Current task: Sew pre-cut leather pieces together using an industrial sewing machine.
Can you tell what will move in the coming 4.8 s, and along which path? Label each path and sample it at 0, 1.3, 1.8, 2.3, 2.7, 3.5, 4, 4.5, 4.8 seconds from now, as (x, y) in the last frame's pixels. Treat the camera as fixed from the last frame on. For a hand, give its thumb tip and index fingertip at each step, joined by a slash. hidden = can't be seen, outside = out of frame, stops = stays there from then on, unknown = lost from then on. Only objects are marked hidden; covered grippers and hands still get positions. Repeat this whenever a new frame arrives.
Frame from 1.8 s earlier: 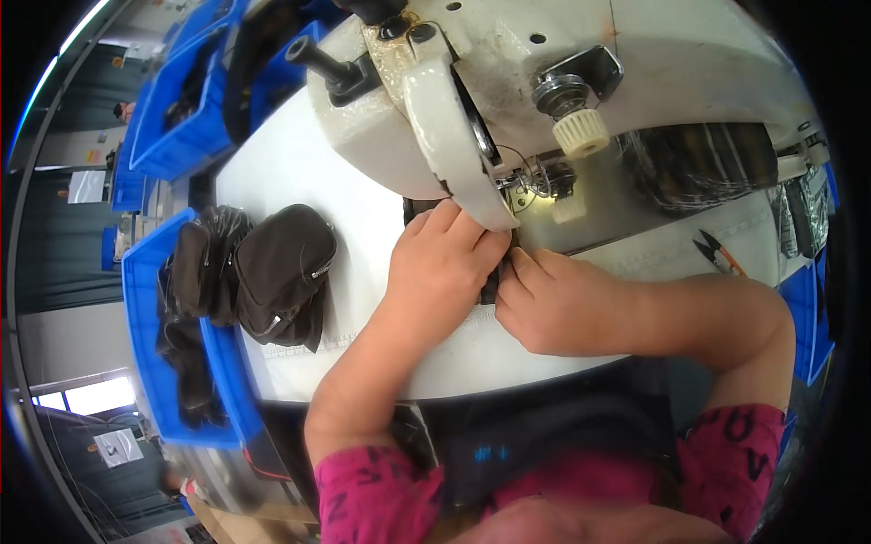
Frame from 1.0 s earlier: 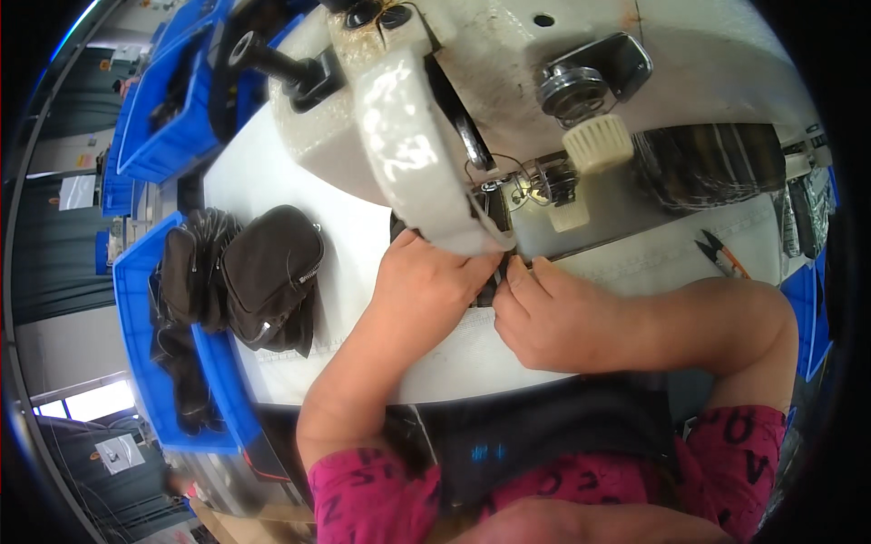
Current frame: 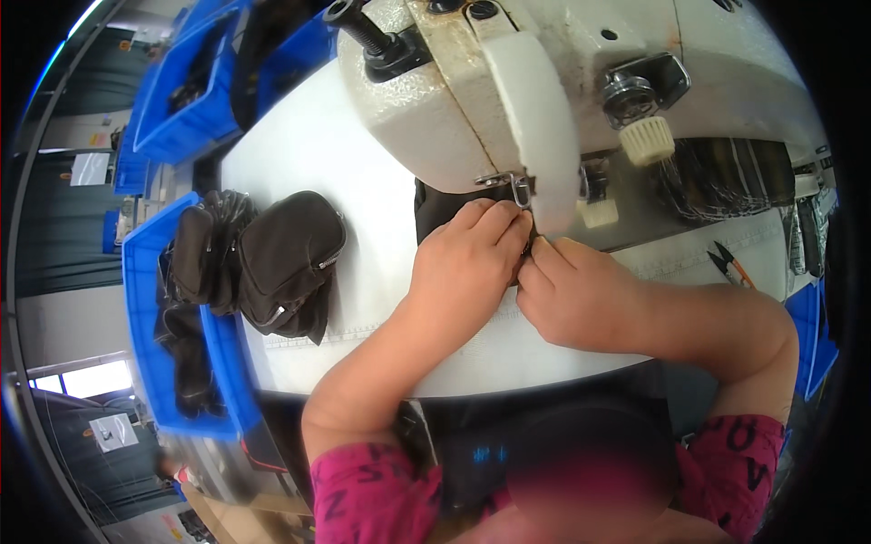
black zippered pouch: (465, 224) (473, 227) (463, 221) (455, 216) (447, 207) (442, 205) (432, 204) stops
left hand: (509, 255)/(528, 215) (499, 260)/(503, 240) (504, 236)/(520, 209) (507, 239)/(520, 221) (510, 227)/(523, 207) (499, 233)/(519, 214) (505, 223)/(518, 199) stops
right hand: (548, 299)/(546, 282) (557, 263)/(553, 254) (555, 272)/(552, 262) (557, 277)/(552, 266) (553, 260)/(550, 248) (549, 269)/(540, 249) (552, 251)/(543, 236) (553, 250)/(540, 232) (556, 244)/(535, 220)

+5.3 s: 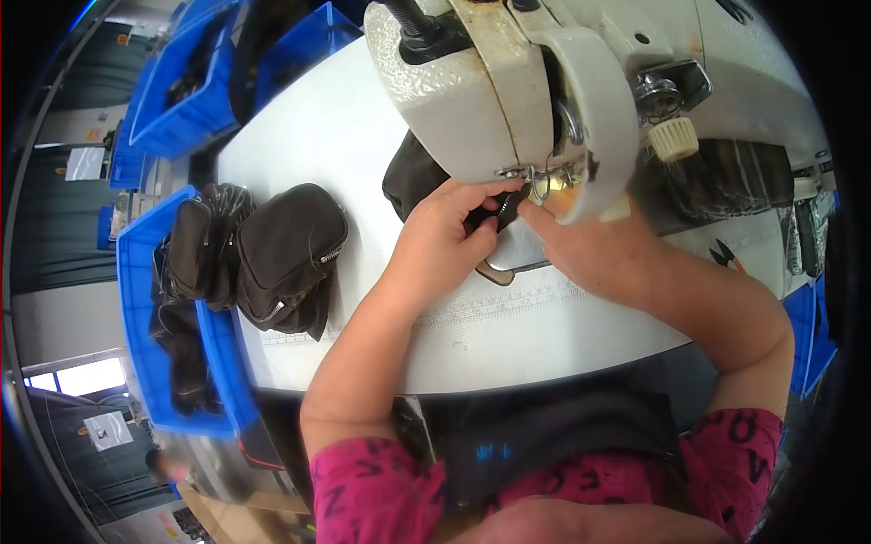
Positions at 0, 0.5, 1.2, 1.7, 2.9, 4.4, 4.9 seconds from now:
black zippered pouch: (435, 188) (445, 190) (452, 214) (473, 230) (447, 225) stops
left hand: (505, 235)/(511, 192) (459, 246)/(483, 194) (474, 248)/(504, 228) (498, 240)/(512, 203) (510, 229)/(519, 212) (524, 236)/(530, 218) (523, 239)/(534, 218)
right hand: (565, 236)/(532, 197) (564, 238)/(531, 202) (540, 280)/(521, 248) (535, 275)/(523, 246) (543, 286)/(533, 260) (572, 290)/(563, 261) (572, 287)/(566, 265)

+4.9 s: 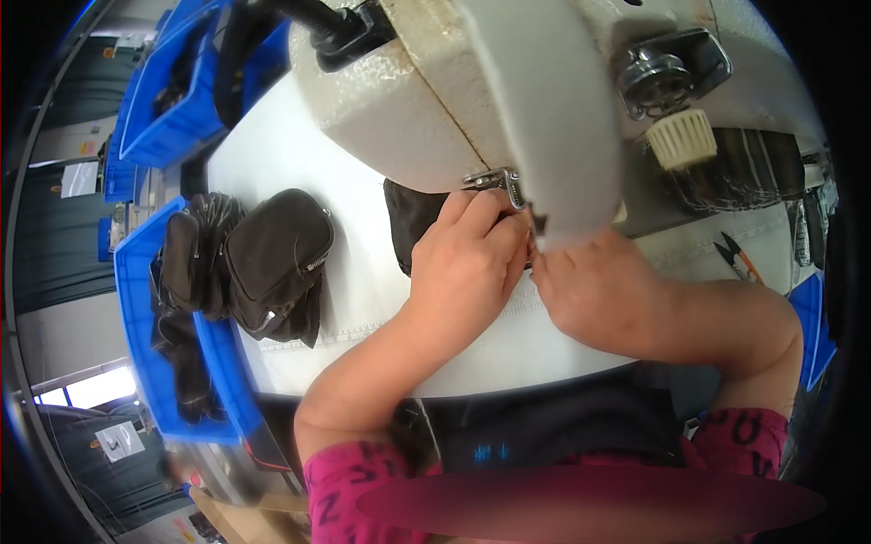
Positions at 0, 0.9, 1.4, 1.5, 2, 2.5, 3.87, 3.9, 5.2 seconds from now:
black zippered pouch: (430, 220) (417, 201) (416, 196) (416, 194) (423, 194) (435, 204) (481, 217) (481, 217) (418, 210)
left hand: (514, 236)/(525, 213) (502, 217)/(504, 203) (505, 217)/(505, 207) (505, 217)/(505, 206) (492, 213)/(496, 199) (499, 234)/(490, 204) (512, 244)/(510, 211) (512, 245)/(510, 210) (504, 236)/(515, 217)
right hand: (568, 284)/(561, 262) (561, 258)/(549, 238) (555, 249)/(542, 232) (556, 249)/(544, 232) (550, 247)/(529, 219) (549, 244)/(538, 226) (542, 270)/(541, 257) (543, 270)/(541, 256) (548, 288)/(540, 269)

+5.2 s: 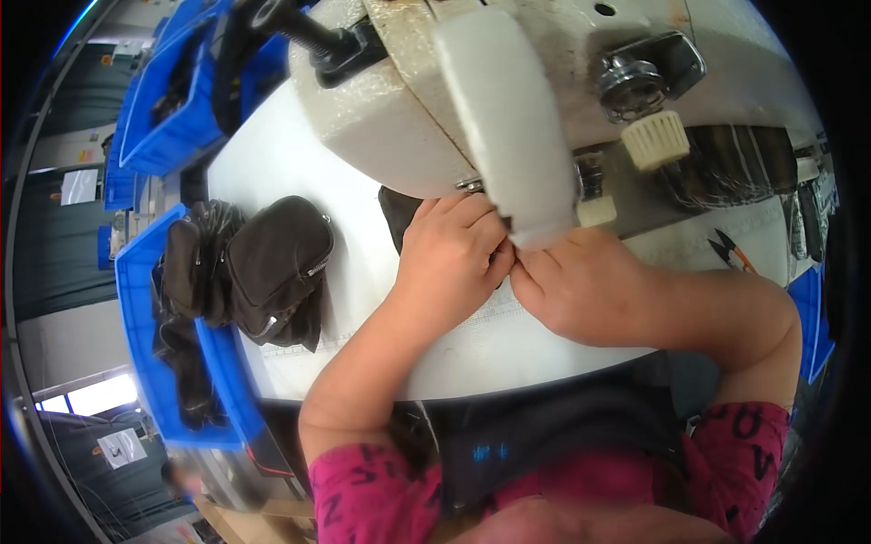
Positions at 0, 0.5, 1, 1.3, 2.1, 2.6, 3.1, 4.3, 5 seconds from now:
black zippered pouch: (415, 215) (410, 204) (407, 215) (408, 211) (419, 218) (411, 217) (417, 219) (431, 221) (478, 246)
left hand: (500, 239)/(511, 220) (502, 218)/(509, 201) (489, 240)/(497, 207) (489, 243)/(500, 208) (497, 231)/(502, 196) (492, 228)/(501, 200) (509, 236)/(516, 194) (498, 215)/(491, 195) (466, 180)/(471, 165)
right hand: (545, 289)/(536, 270) (541, 267)/(538, 252) (542, 266)/(540, 254) (544, 266)/(543, 254) (544, 256)/(540, 243) (548, 261)/(538, 240) (551, 255)/(543, 237) (549, 253)/(547, 244) (531, 216)/(528, 213)

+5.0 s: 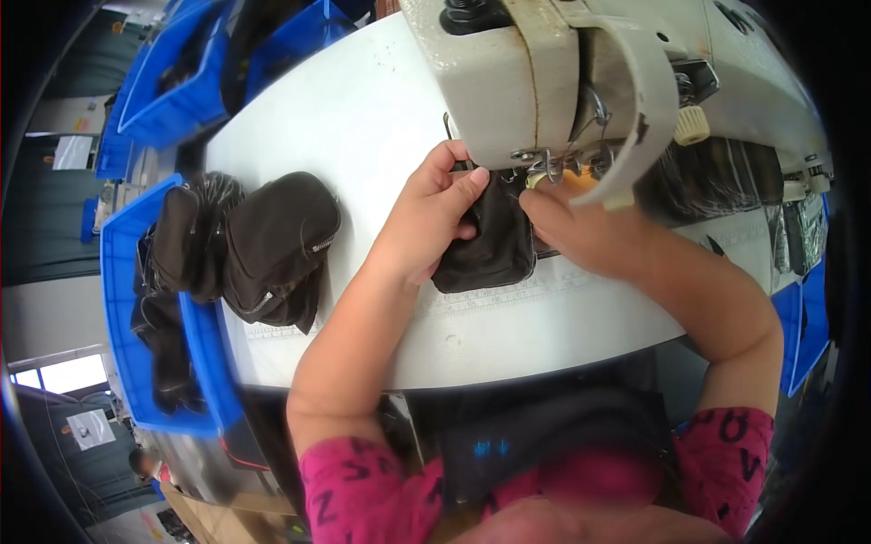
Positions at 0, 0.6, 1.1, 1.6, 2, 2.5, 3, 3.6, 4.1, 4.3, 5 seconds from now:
black zippered pouch: (487, 238) (494, 245) (495, 250) (497, 237) (497, 226) (499, 203) (499, 190) (425, 354) hidden hidden hidden
left hand: (482, 173)/(487, 161) (485, 221)/(519, 196) (491, 226)/(520, 196) (489, 210)/(510, 181) (487, 197)/(498, 172) (492, 183)/(495, 168) (499, 168)/(503, 153) (421, 342)/(432, 324) (411, 387)/(395, 371) (504, 330)/(482, 302) (435, 338)/(438, 321)
right hand: (539, 214)/(538, 209) (550, 256)/(547, 253) (552, 259)/(551, 253) (559, 244)/(544, 218) (562, 228)/(535, 196) (562, 210)/(541, 187) (562, 191)/(544, 173) (536, 190)/(534, 183) (536, 182)/(537, 173) (552, 273)/(567, 270) (590, 339)/(595, 312)

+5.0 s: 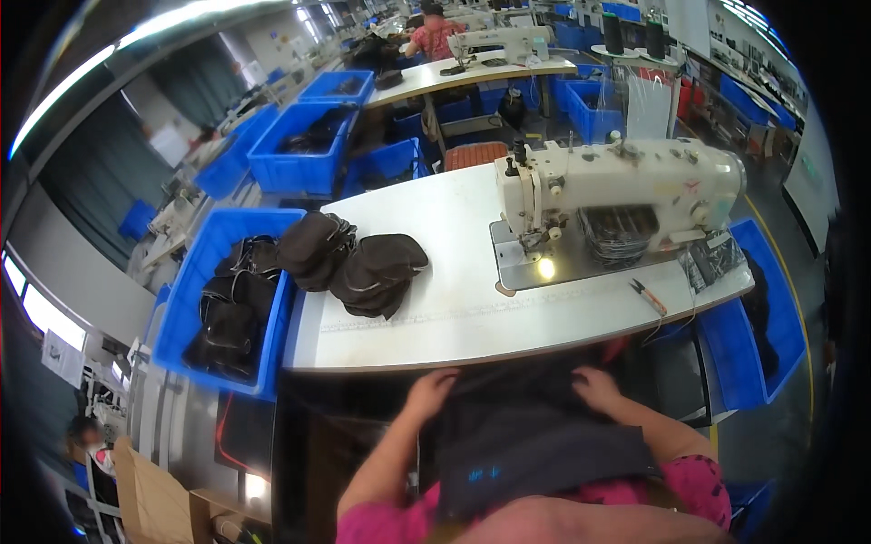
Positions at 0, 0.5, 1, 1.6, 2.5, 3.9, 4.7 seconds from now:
black zippered pouch: (381, 267) (381, 267) (381, 267) (381, 267) (381, 267) (384, 267) (471, 337)
plaid-lined panel: (619, 223) (619, 223) (619, 223) (619, 223) (608, 224) (489, 291) (494, 286)
left hand: (452, 382)/(455, 373) (437, 444)/(429, 420) (453, 417)/(453, 431) (439, 434)/(439, 439) (470, 339)/(467, 340) (402, 284)/(400, 262) (483, 373)/(477, 348)
right hand: (569, 388)/(572, 371) (533, 405)/(541, 389) (557, 397)/(550, 407) (568, 418)/(577, 420) (612, 234)/(614, 231) (486, 326)/(474, 302) (486, 340)/(478, 322)

